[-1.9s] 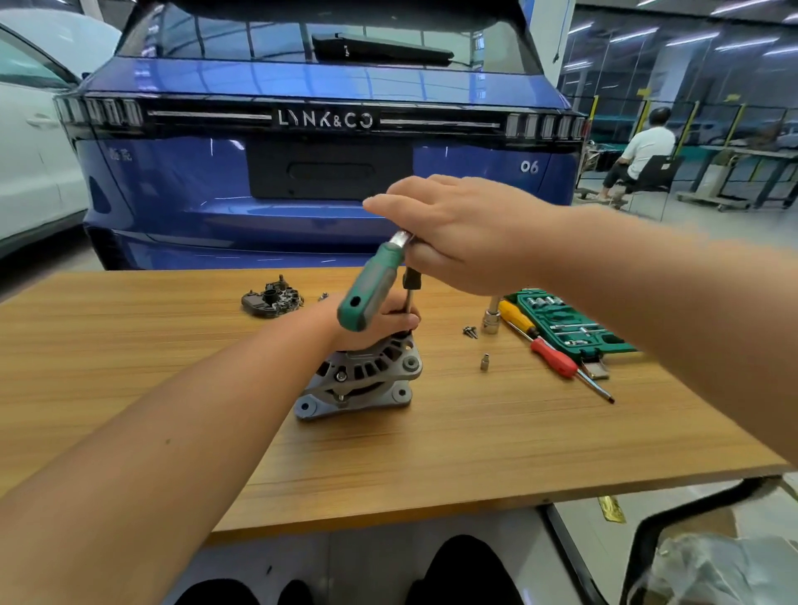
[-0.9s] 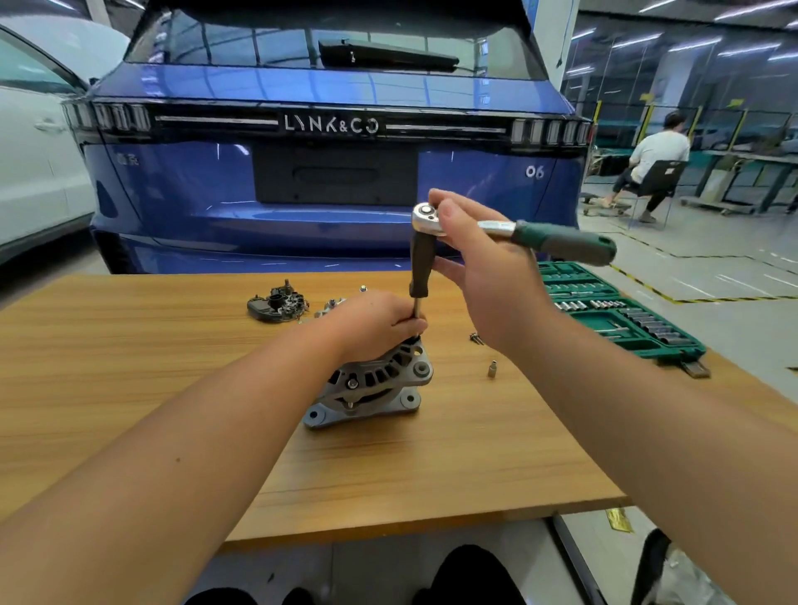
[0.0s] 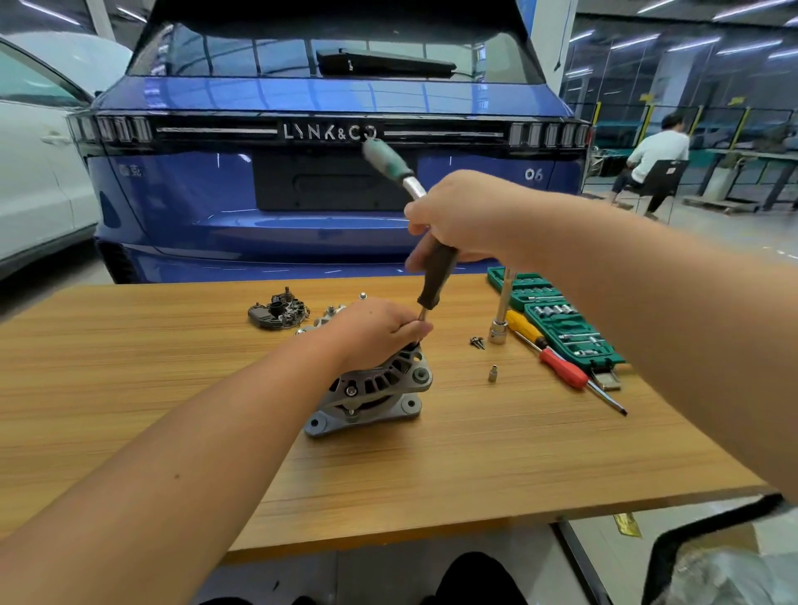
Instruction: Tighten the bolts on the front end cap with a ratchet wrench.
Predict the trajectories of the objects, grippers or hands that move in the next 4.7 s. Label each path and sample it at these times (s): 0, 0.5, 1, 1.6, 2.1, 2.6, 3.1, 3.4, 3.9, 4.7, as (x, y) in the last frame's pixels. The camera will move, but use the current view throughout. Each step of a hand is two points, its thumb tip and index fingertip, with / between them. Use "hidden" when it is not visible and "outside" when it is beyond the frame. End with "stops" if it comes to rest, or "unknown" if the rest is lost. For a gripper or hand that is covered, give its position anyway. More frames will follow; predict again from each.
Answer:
green-handled ratchet wrench: (407, 180) (477, 258) (384, 249) (500, 219) (381, 269) (386, 190) (518, 235) (422, 281) (400, 249) (509, 265)
black-handled socket driver: (431, 291) (421, 283) (424, 288) (412, 283) (414, 301) (433, 292) (422, 287) (423, 287) (425, 287) (418, 291)
right hand: (407, 218)/(412, 233) (420, 219)/(400, 199) (403, 240)/(393, 213) (413, 194)/(413, 203) (404, 248)/(379, 206) (399, 224)/(437, 252) (450, 203)/(430, 192) (422, 242)/(404, 226) (411, 239)/(395, 222) (435, 217)/(410, 211)

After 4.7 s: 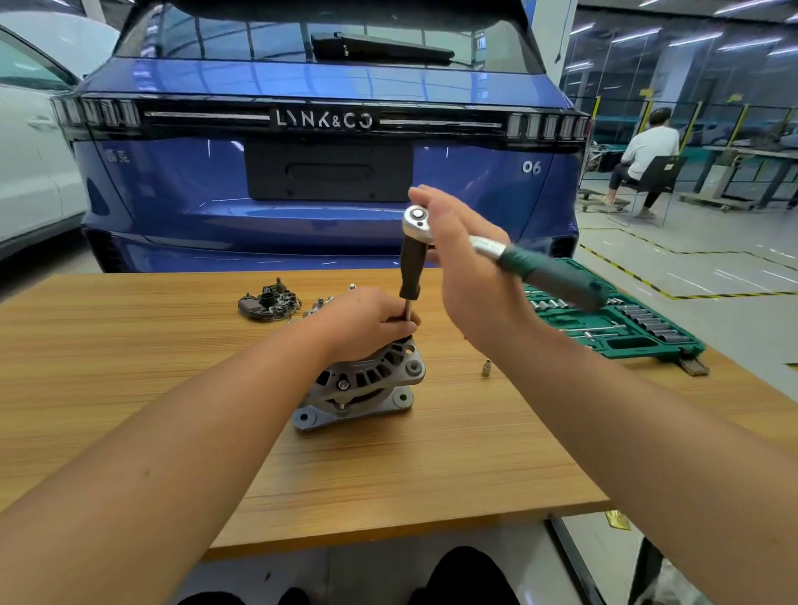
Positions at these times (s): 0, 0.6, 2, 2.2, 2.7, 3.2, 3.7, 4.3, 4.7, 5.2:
green-handled ratchet wrench: (505, 256) (384, 252) (401, 283) (423, 270) (487, 267) (456, 441) (432, 446) stops
black-handled socket driver: (410, 282) (419, 286) (418, 292) (425, 309) (439, 344) (450, 371) (438, 380) hidden hidden hidden
silver alternator: (358, 375) (358, 375) (358, 375) (358, 375) (358, 375) (358, 375) (351, 360) stops
left hand: (414, 322)/(418, 332) (422, 312)/(403, 332) (421, 321)/(397, 334) (422, 309)/(405, 333) (413, 301)/(416, 328) (401, 298)/(402, 302) (309, 334)/(300, 357) (313, 336)/(324, 360) (311, 336)/(317, 357) (305, 335)/(318, 355)
right hand: (428, 205)/(402, 198) (399, 247)/(389, 218) (413, 236)/(395, 228) (435, 226)/(412, 221) (494, 228)/(484, 222) (463, 403)/(466, 397) (462, 417)/(444, 410) (381, 347)/(378, 353) (380, 348)/(383, 353) (397, 340)/(391, 349)

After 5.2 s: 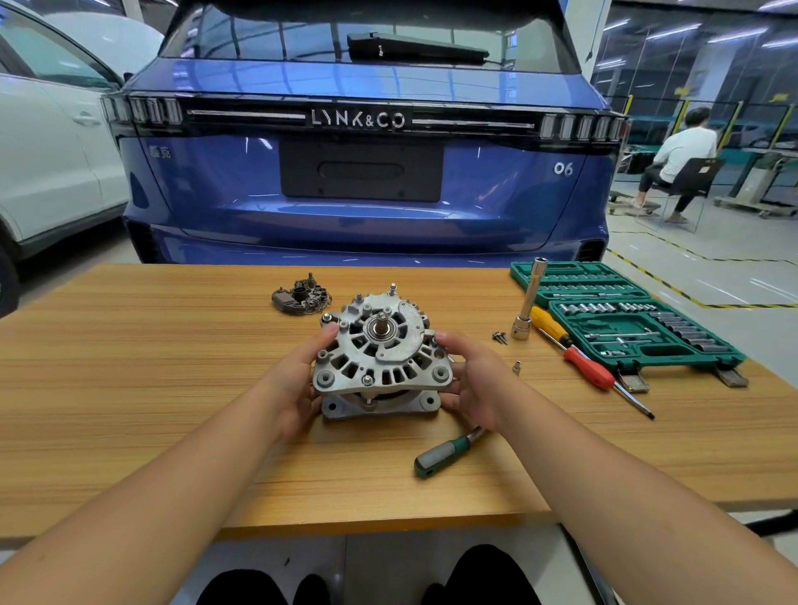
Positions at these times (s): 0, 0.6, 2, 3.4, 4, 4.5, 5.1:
green-handled ratchet wrench: (461, 444) (461, 444) (556, 352) (554, 308) (437, 294) (549, 212) (453, 262)
black-handled socket driver: hidden (474, 382) (529, 307) (454, 291) (458, 296) (463, 283) (459, 286)
silver alternator: (382, 355) (382, 354) (396, 367) stops
small chrome socket: hidden (452, 359) (494, 309) hidden hidden hidden hidden
left hand: (343, 329)/(352, 349) (337, 321)/(350, 343) (568, 382)/(568, 382) (447, 327)/(440, 345) (446, 324)/(437, 337) (455, 322)/(436, 337) (459, 322)/(444, 330)
right hand: (430, 337)/(423, 346) (465, 321)/(455, 320) (524, 320)/(523, 323) (455, 233)/(435, 224) (467, 256)/(475, 271) (490, 204)/(471, 212) (457, 239)/(422, 197)

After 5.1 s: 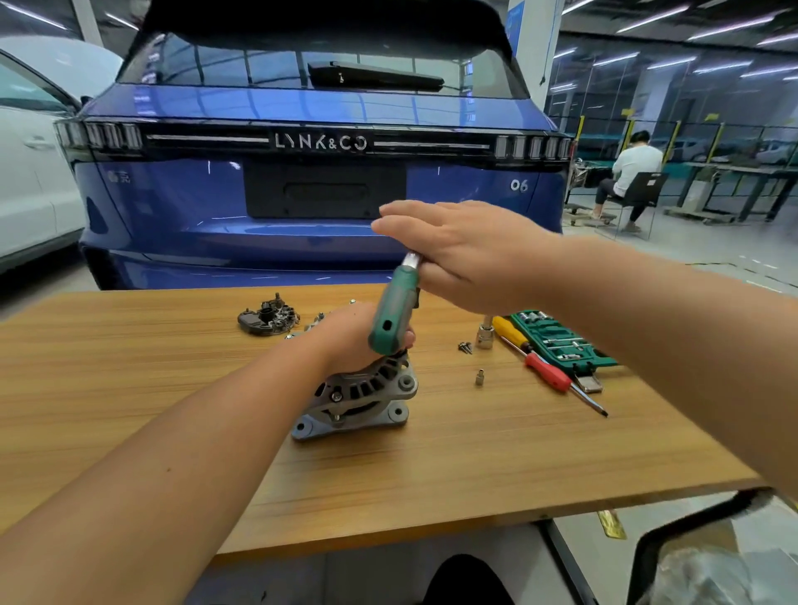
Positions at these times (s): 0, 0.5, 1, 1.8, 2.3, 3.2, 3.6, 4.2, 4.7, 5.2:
green-handled ratchet wrench: (404, 277) (382, 190) (429, 291) (466, 204) (424, 272) (438, 285) (488, 299) (534, 397) (538, 414) (526, 402)
right hand: (404, 255)/(373, 217) (376, 218)/(377, 234) (408, 242)/(390, 222) (423, 209)/(409, 216) (416, 238)/(400, 225) (425, 227)/(418, 252) (442, 237)/(433, 244) (509, 368)/(496, 361) (510, 361)/(495, 347) (527, 401)/(522, 390)

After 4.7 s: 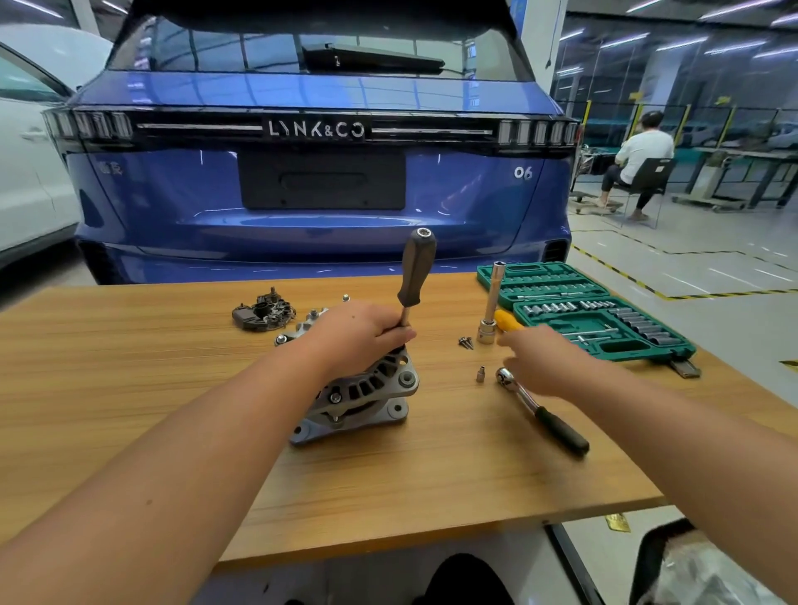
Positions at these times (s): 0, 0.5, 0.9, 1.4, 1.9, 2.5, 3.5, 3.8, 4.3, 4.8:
green-handled ratchet wrench: (541, 413) (528, 401) (543, 386) (535, 397) stops
black-handled socket driver: (411, 287) (414, 290) (414, 290) (408, 294) (407, 293) (409, 292) (502, 282) (566, 291) (628, 301) (597, 402)
small chrome socket: hidden hidden hidden hidden hidden hidden (443, 325) (445, 335) (448, 349) (449, 359)
left hand: (411, 325)/(403, 337) (413, 325)/(401, 339) (414, 325)/(402, 339) (413, 327)/(402, 339) (411, 330)/(403, 343) (416, 325)/(405, 345) (444, 325)/(438, 330) (519, 339)/(508, 366) (502, 350)/(497, 376) (453, 355)/(444, 349)
right hand: (512, 359)/(497, 343) (530, 400)/(525, 388) (547, 393)/(535, 380) (424, 256)/(384, 246) (403, 257)/(409, 250) (405, 242)/(443, 251) (525, 245)/(519, 256) (590, 235)/(577, 254) (665, 265)/(650, 286) (572, 345)/(558, 371)

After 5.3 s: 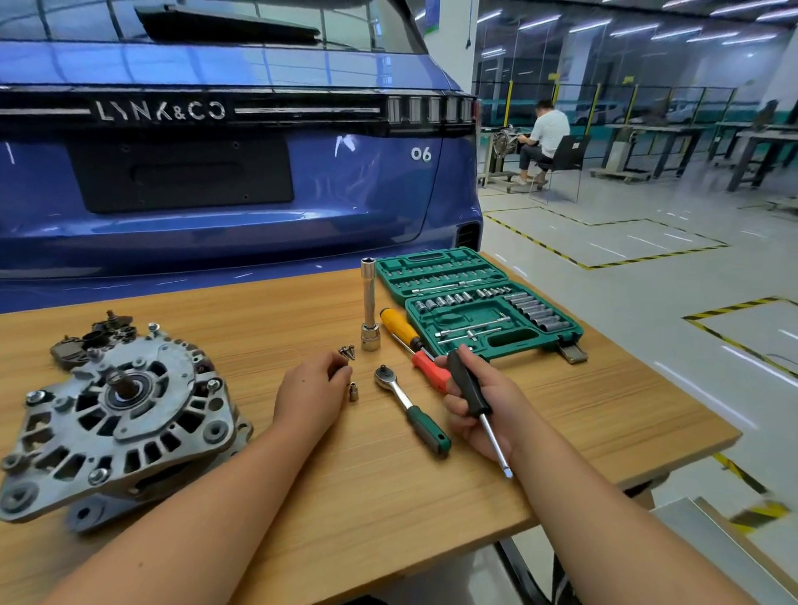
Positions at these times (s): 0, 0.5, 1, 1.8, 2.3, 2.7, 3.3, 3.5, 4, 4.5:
black-handled socket driver: (478, 407) (477, 409) (482, 409) (482, 409) (480, 409) (483, 406) (474, 415) (426, 412) (326, 439) (305, 449)
small chrome socket: hidden hidden hidden hidden hidden (474, 279) (399, 395) (366, 457) (333, 484) (338, 483)
left hand: (345, 365)/(346, 363) (362, 347)/(363, 341) (471, 297)/(472, 290) (471, 292)/(476, 293) (478, 290)/(484, 289) (477, 278)/(478, 277) (409, 405)/(409, 398) (368, 468)/(371, 448) (341, 490)/(341, 483) (349, 481)/(340, 484)
right hand: (454, 348)/(431, 364) (454, 347)/(430, 365) (463, 346)/(439, 354) (459, 345)/(449, 371) (459, 344)/(447, 370) (464, 344)/(441, 356) (471, 345)/(460, 361) (425, 334)/(428, 348) (319, 340)/(308, 379) (288, 362)/(280, 407)

